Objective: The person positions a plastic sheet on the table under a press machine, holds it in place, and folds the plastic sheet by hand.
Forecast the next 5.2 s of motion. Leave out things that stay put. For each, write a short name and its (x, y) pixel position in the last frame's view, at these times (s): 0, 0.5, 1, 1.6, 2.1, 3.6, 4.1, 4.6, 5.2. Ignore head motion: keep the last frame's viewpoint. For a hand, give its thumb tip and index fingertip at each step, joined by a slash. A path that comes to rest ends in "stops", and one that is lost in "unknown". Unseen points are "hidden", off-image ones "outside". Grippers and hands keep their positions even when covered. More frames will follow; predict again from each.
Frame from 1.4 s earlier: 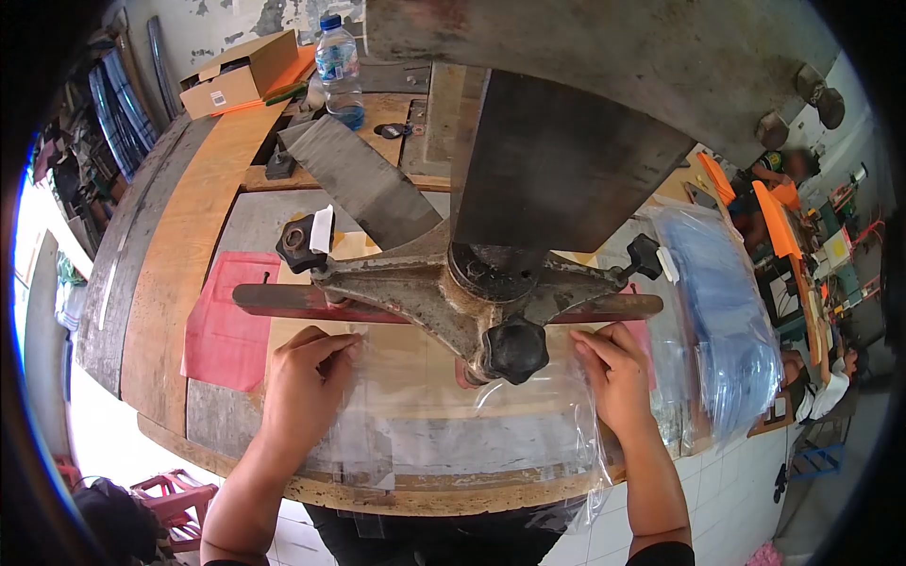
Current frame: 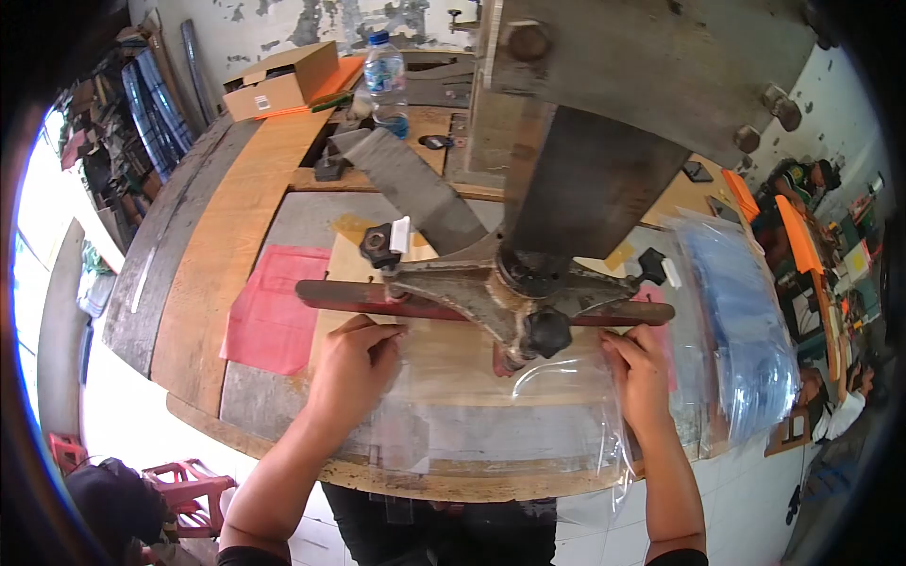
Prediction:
left hand: (392, 342)/(398, 329) (390, 345)/(397, 330) (392, 345)/(396, 333) (376, 389)/(381, 374) (328, 427)/(327, 418) (322, 427)/(322, 422) stops
right hand: (610, 352)/(606, 335) (607, 348)/(604, 334) (610, 354)/(606, 338) (617, 372)/(614, 357) (669, 417)/(662, 426) unknown

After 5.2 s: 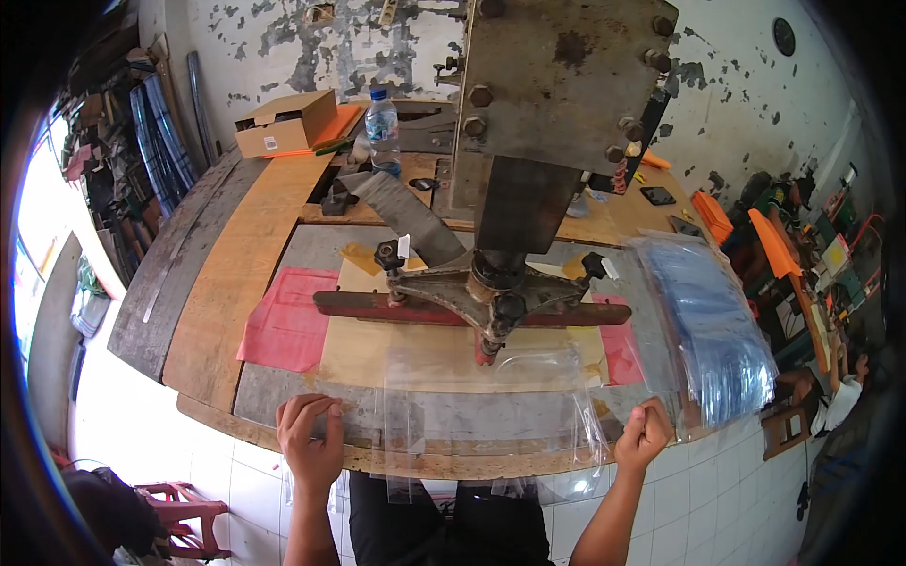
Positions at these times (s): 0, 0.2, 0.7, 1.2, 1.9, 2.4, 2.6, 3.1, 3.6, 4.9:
left hand: (331, 409)/(333, 405) (332, 409)/(333, 404) (331, 408)/(333, 406) (333, 409)/(333, 405) (333, 409)/(333, 405) (340, 412)/(338, 404) (356, 408)/(352, 386) (402, 371)/(399, 348) (394, 369)/(393, 352) (387, 357)/(372, 355)
right hand: (636, 405)/(634, 422) (636, 405)/(634, 422) (637, 405)/(634, 422) (636, 405)/(634, 423) (639, 407)/(635, 420) (621, 405)/(624, 418) (609, 391)/(612, 388) (577, 348)/(577, 344) (581, 352)/(584, 346) (591, 354)/(592, 355)

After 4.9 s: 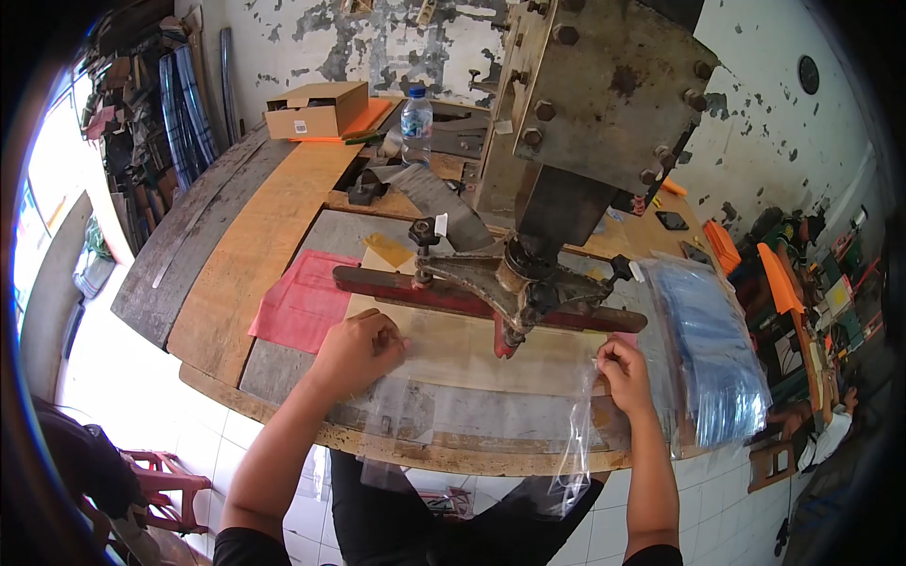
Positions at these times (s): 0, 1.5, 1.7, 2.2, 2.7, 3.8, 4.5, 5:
clear plastic sheet: (484, 410) (470, 425) (472, 425) (476, 426) stops
left hand: (407, 344)/(391, 342) (377, 386)/(371, 371) (376, 388)/(371, 371) (377, 393)/(375, 378) (375, 391)/(367, 358) (377, 401)/(363, 353) stops
right hand: (601, 362)/(601, 364) (581, 424)/(586, 401) (582, 421)/(588, 400) (589, 415)/(594, 396) stops

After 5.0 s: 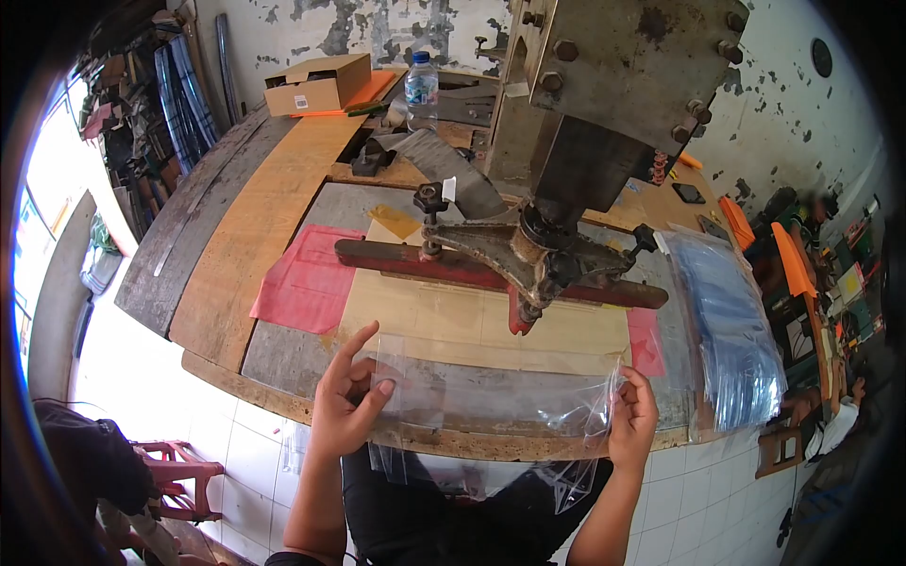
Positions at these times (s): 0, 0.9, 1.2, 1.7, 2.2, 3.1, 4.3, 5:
clear plastic sheet: (493, 409) (496, 410) (492, 408) (490, 412) (488, 413) (486, 418) (493, 476) (491, 492)
left hand: (387, 385)/(369, 328) (383, 381)/(376, 333) (387, 382)/(370, 330) (387, 387)/(370, 330) (389, 389)/(369, 331) (379, 383)/(372, 338) (368, 422)/(459, 423) (357, 405)/(462, 417)
right hand: (612, 393)/(619, 371) (613, 399)/(628, 369) (610, 398)/(622, 365) (608, 397)/(617, 363) (608, 396)/(618, 363) (609, 392)/(610, 374) (652, 399)/(642, 416) (663, 411)/(652, 429)

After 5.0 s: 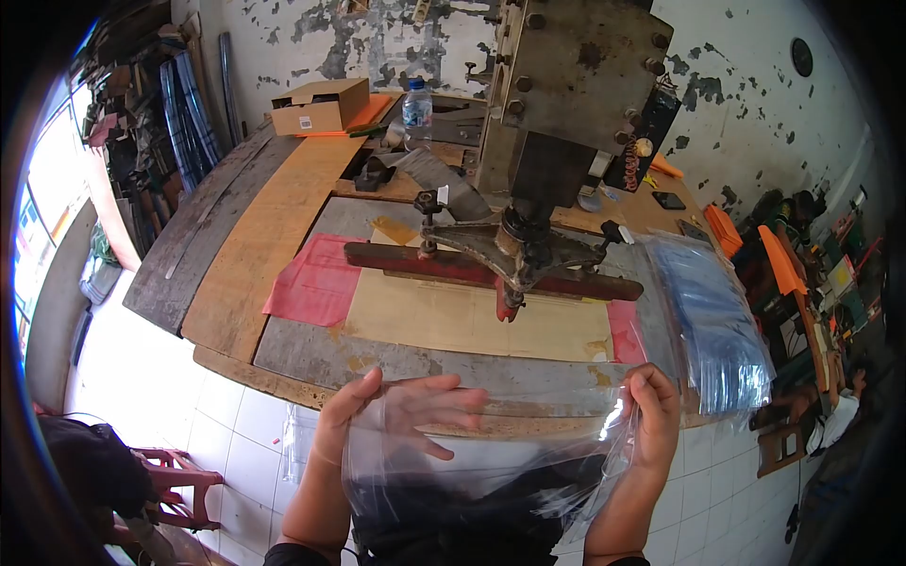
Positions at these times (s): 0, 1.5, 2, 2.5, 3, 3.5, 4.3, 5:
clear plastic sheet: (484, 446) (483, 427) (487, 408) stops
left hand: (368, 363)/(457, 379) (363, 339)/(418, 349) (417, 359)/(431, 335) (413, 364)/(398, 319) (413, 368)/(411, 324) (408, 361)/(399, 310) (402, 356)/(412, 332) (402, 360)/(414, 326)
right hand: (636, 374)/(629, 392) (631, 383)/(616, 386) (592, 351)/(587, 354) (591, 353)/(591, 350) stops

